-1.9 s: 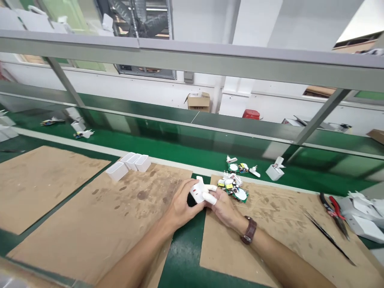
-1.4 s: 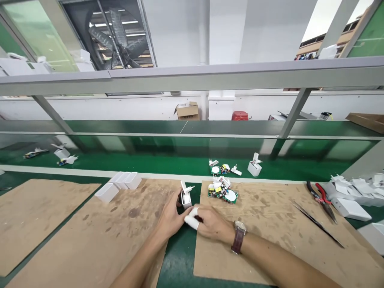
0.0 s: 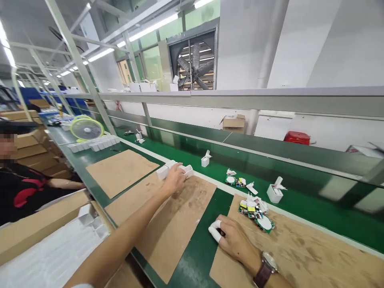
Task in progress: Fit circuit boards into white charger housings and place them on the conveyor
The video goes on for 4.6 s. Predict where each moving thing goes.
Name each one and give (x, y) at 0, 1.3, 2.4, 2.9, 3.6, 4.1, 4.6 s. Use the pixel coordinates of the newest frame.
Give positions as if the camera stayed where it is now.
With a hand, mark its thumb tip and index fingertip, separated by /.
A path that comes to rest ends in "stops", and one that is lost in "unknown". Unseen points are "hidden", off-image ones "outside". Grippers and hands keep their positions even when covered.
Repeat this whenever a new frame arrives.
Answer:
white charger housing: (187, 171) (212, 201) (214, 197) (218, 196) (221, 199) (217, 202) (218, 204)
circuit board with plug cap: hidden hidden (277, 211) (265, 233) (255, 237) (249, 256) (247, 255)
pair of circuit boards with plug caps: (237, 182) (216, 174) (268, 204) (270, 207) stops
left hand: (187, 176)/(186, 177) (222, 218)/(218, 208) (222, 205)/(221, 200) (222, 203)/(220, 194) (222, 206)/(223, 198) (222, 212)/(223, 199) (222, 213)/(224, 197)
right hand: (213, 228)/(214, 236) (217, 179)/(219, 175) (289, 222)/(277, 213) (267, 229)/(255, 218) (256, 239)/(261, 245) (253, 275)/(248, 236) (258, 275)/(247, 236)

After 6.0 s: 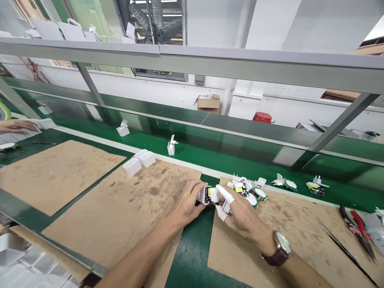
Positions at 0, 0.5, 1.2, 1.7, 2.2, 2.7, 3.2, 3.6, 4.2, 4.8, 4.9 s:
white charger housing: (203, 195) (204, 195) (204, 197) (205, 196) (212, 197) (206, 197) (207, 197) (208, 197) (207, 198) (212, 195) (212, 195)
left hand: (205, 200)/(209, 185) (205, 199)/(209, 186) (206, 200)/(209, 185) (207, 201)/(210, 186) (210, 204)/(214, 189) (205, 194)/(203, 173) (206, 195)/(201, 173) (202, 189)/(202, 176) (201, 188)/(198, 173) (211, 201)/(210, 186) (211, 201)/(211, 187)
right hand: (223, 204)/(217, 185) (223, 203)/(217, 183) (224, 204)/(217, 185) (224, 204)/(217, 184) (221, 201)/(215, 190) (211, 201)/(203, 193) (211, 203)/(204, 199) (212, 204)/(206, 195) (212, 206)/(201, 197) (215, 194)/(209, 193) (215, 194)/(209, 192)

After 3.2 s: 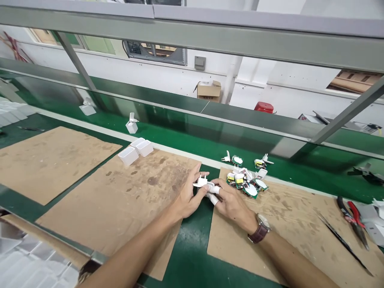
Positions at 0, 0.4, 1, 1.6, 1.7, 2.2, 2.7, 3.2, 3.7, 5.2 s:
white charger housing: (207, 189) (222, 188) (220, 191) (228, 193) (225, 192) (229, 196) (238, 161) (226, 136) (135, 125) (135, 125)
white charger housing: (128, 156) (128, 156) (128, 156) (128, 156) (128, 156) (128, 156) (128, 156) (128, 156) (129, 150) (211, 181)
left hand: (205, 186)/(200, 163) (201, 179)/(201, 166) (200, 178)/(197, 163) (210, 192)/(211, 177) (210, 192)/(211, 177) (208, 191)/(207, 175) (203, 163)/(197, 150) (200, 144)/(197, 134) (143, 151)/(137, 145) (213, 186)/(209, 168)
right hand: (211, 194)/(204, 190) (211, 194)/(205, 185) (211, 196)/(200, 188) (215, 185)/(209, 184) (215, 185)/(208, 183) (212, 187)/(208, 182) (205, 193)/(201, 181) (203, 194)/(197, 187) (203, 197)/(197, 191) (247, 183)/(239, 181)

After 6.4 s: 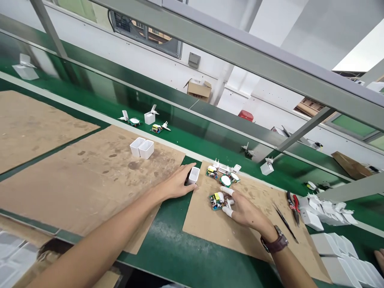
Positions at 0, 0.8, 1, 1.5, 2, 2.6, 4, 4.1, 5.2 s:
white charger housing: (193, 176) (188, 171) (189, 171) (190, 171) (191, 171) (194, 170) (198, 169) (198, 169) (206, 171)
circuit board with plug cap: (217, 201) (199, 172) (199, 173) (200, 172) (200, 172) (201, 172) (201, 171) (201, 171) (198, 173)
left hand: (195, 185)/(197, 165) (188, 180)/(195, 166) (186, 179)/(195, 167) (187, 179)/(196, 168) (189, 180)/(196, 168) (190, 179)/(196, 166) (191, 179)/(197, 167) (191, 179)/(197, 166) (195, 179)/(198, 168)
right hand: (225, 207)/(219, 188) (207, 182)/(202, 163) (207, 182)/(203, 162) (207, 181)/(204, 162) (207, 181)/(205, 162) (208, 180)/(206, 161) (209, 180)/(202, 162) (209, 180)/(202, 163) (201, 181)/(199, 166)

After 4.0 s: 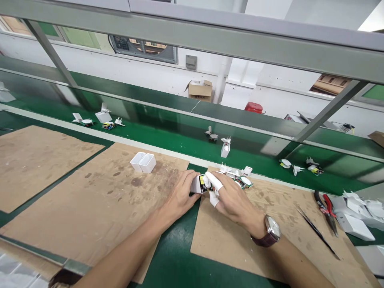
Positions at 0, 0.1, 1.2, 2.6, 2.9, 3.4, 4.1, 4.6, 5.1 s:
white charger housing: (197, 184) (197, 184) (199, 184) hidden (203, 191) (199, 193) (200, 189) (199, 185) (194, 188)
circuit board with plug cap: (205, 182) (205, 182) (203, 184) hidden (202, 194) (199, 192) (198, 188) (200, 179) (197, 184)
circuit board with plug cap: (213, 137) (213, 137) (213, 137) (170, 132) (160, 145) (154, 140) (248, 175) (248, 193) (258, 201)
right hand: (216, 191)/(204, 173) (215, 190)/(204, 173) (206, 193)/(201, 177) (167, 142)/(169, 136) (177, 138)/(172, 136) (156, 148)/(158, 144) (249, 175)/(244, 162) (248, 206)/(242, 187) (201, 193)/(193, 183)

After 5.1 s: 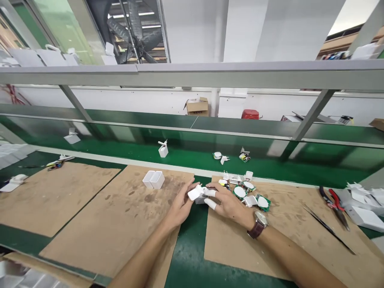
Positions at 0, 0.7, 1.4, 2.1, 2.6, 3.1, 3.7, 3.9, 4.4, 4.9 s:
left hand: (195, 191)/(195, 179) (202, 200)/(193, 176) (194, 202)/(191, 181) (193, 203)/(192, 186) (194, 199)/(193, 185) (193, 200)/(193, 186) (208, 206)/(202, 188) (208, 204)/(204, 187) stops
right hand: (207, 200)/(199, 192) (207, 201)/(200, 199) (205, 204)/(201, 190) (205, 204)/(203, 188) (205, 203)/(201, 188) (205, 204)/(199, 194) (209, 191)/(203, 190) (208, 197)/(203, 193) stops

